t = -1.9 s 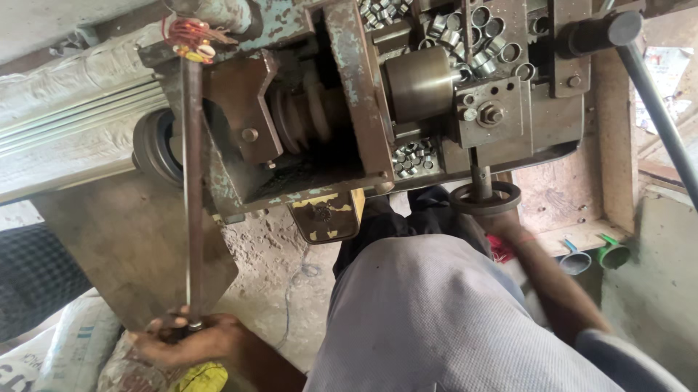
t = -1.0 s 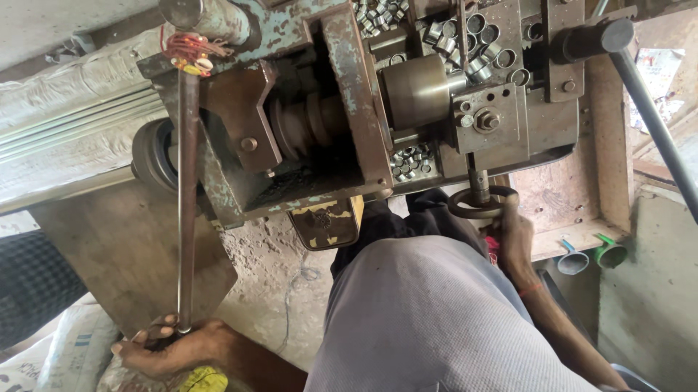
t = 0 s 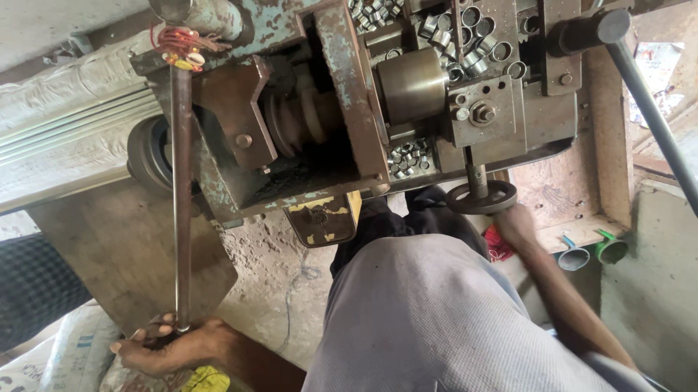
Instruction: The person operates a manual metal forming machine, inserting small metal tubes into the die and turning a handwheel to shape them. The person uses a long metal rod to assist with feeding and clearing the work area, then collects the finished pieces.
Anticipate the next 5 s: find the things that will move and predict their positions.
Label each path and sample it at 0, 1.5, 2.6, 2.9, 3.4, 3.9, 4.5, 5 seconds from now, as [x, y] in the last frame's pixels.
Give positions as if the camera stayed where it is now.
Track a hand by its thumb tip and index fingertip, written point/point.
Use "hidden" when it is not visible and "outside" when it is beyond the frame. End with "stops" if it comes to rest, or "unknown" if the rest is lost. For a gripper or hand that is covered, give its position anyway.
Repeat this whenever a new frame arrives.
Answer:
left hand: [118, 349]/[135, 336] [120, 348]/[145, 337] [124, 350]/[148, 333] [121, 349]/[151, 337] [119, 347]/[143, 335] [122, 346]/[146, 334] [124, 344]/[145, 335] [123, 347]/[153, 340]
right hand: [492, 199]/[486, 198] [535, 184]/[500, 199] [461, 215]/[455, 205] [460, 215]/[453, 209] [466, 206]/[459, 218] [537, 181]/[504, 204] [468, 202]/[464, 198] [477, 204]/[469, 193]

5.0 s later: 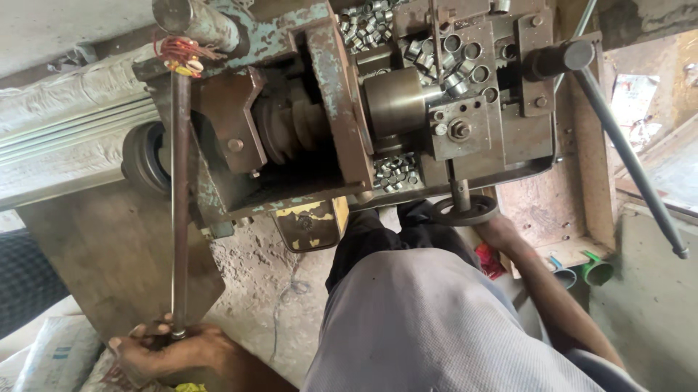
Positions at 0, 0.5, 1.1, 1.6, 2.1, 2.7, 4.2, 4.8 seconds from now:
long steel lever with knob: [180, 204] [195, 218] [217, 233] [224, 242] [221, 276] [254, 280] [305, 324] [305, 324]
round metal handwheel: [465, 210] [459, 212] [581, 130] stops
small metal ring: hidden hidden hidden hidden hidden [556, 170] [397, 260] [423, 251]
left hand: [112, 343]/[141, 338] [201, 321]/[212, 311] [248, 309]/[227, 287] [270, 316]/[245, 295] [284, 307]/[265, 285] [331, 292]/[302, 271] [395, 276]/[375, 256] [411, 273]/[409, 247]
right hand: [464, 215]/[457, 205] [450, 223]/[443, 214] [468, 68]/[484, 60] [456, 67]/[494, 43] [564, 91]/[552, 87] [620, 165]/[567, 182] [423, 269]/[415, 246] [452, 266]/[446, 248]

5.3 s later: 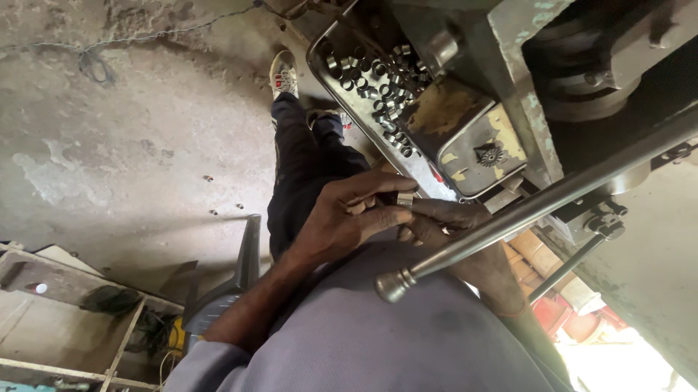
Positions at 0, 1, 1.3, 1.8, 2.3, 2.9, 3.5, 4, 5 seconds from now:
small metal ring: [405, 200] [412, 191] [387, 171] [424, 193] [431, 204] [534, 216] [535, 220] [548, 228] [497, 212]
orange-handled tool: [437, 174] [437, 174] [437, 174] [437, 174] [501, 217] [541, 244] [620, 282] [606, 273] [568, 258]
left hand: [401, 217]/[411, 184] [396, 197]/[415, 169] [377, 183]/[387, 156] [425, 177]/[421, 199] [426, 211]/[433, 193] [526, 220]/[540, 198] [528, 226]/[544, 207] [534, 228]/[564, 220] [486, 208]/[508, 206]
right hand: [412, 224]/[405, 208] [436, 228]/[458, 222] [451, 269]/[456, 274] [456, 198]/[459, 194] [444, 143]/[452, 132] [458, 216]/[466, 216] [541, 260]/[548, 241] [529, 252]/[556, 242] [516, 247]/[536, 234]

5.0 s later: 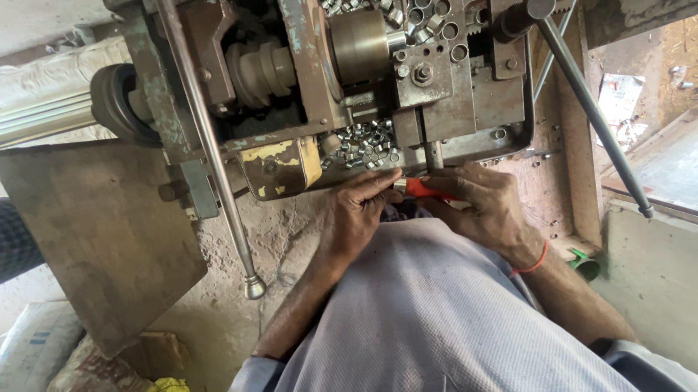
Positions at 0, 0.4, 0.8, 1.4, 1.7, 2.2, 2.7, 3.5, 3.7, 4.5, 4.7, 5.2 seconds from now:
small metal ring: [400, 186] [412, 190] [413, 200] [412, 201] [399, 192] hidden hidden hidden hidden hidden hidden hidden
orange-handled tool: [430, 189] [437, 192] [433, 203] [429, 210] [458, 194] [479, 158] [446, 147] stops
bunch of cut metal rings: [425, 22] [425, 22] [425, 22] [425, 22] [425, 22] [425, 22] [425, 22] [399, 29] [382, 19] [392, 34] hidden hidden
left hand: [387, 193]/[397, 176] [414, 209]/[410, 182] [422, 212]/[416, 189] [419, 212]/[415, 200] [402, 197]/[401, 189] [360, 151]/[351, 146] [214, 233]/[227, 225] [270, 225]/[251, 221] [268, 225]/[257, 226] [275, 226]/[262, 224] [278, 228]/[266, 228] [272, 226]/[250, 218]
right hand: [425, 204]/[425, 179] [430, 207]/[426, 182] [422, 216]/[424, 187] [421, 220]/[421, 191] [448, 200]/[458, 190] [480, 154]/[493, 143] [476, 94]/[489, 56] [422, 36]/[406, 12] [428, 24]/[409, 9] [413, 29]/[397, 25] [412, 18]/[404, 12] outside

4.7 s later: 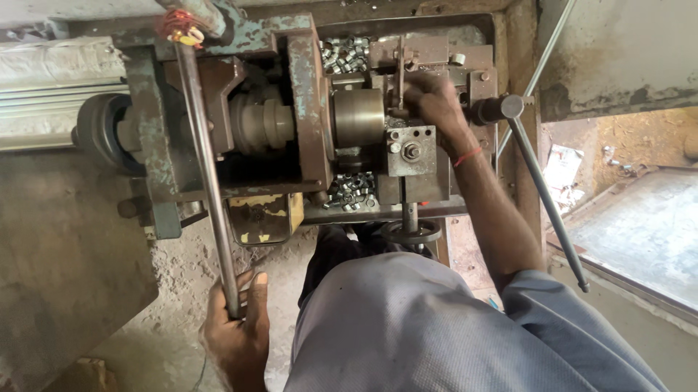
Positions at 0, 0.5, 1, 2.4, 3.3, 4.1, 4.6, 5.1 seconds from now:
long steel lever with knob: [211, 183] [201, 178] [200, 174] [213, 178] [200, 180] [163, 197] [188, 199] [201, 193]
left hand: [264, 281]/[250, 278] [258, 279]/[235, 267] [259, 276]/[233, 265] [261, 282]/[241, 265] [235, 289]/[235, 262] [190, 356]/[256, 289] [221, 336]/[254, 280] [187, 313]/[176, 297]
right hand: [408, 88]/[401, 81] [460, 9]/outside [434, 120]/[452, 102] [358, 186]/[349, 157] [333, 138]/[326, 122] [368, 309]/[375, 298] [414, 262]/[430, 248] [405, 233]/[407, 235]

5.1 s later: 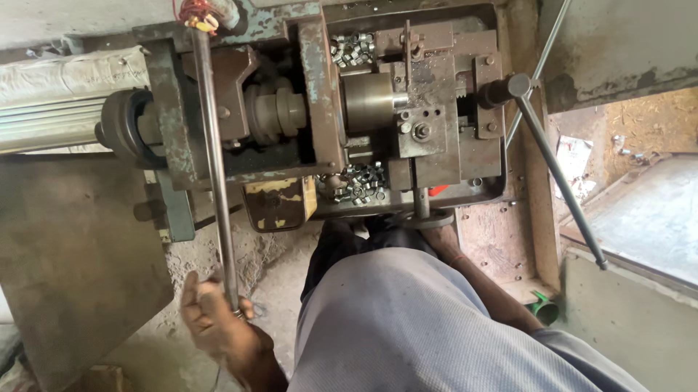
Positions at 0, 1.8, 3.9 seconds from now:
long steel lever with knob: [218, 174] hidden [140, 182]
right hand: [412, 220]/[414, 223] [389, 232]/[396, 234] [401, 234]/[400, 243]

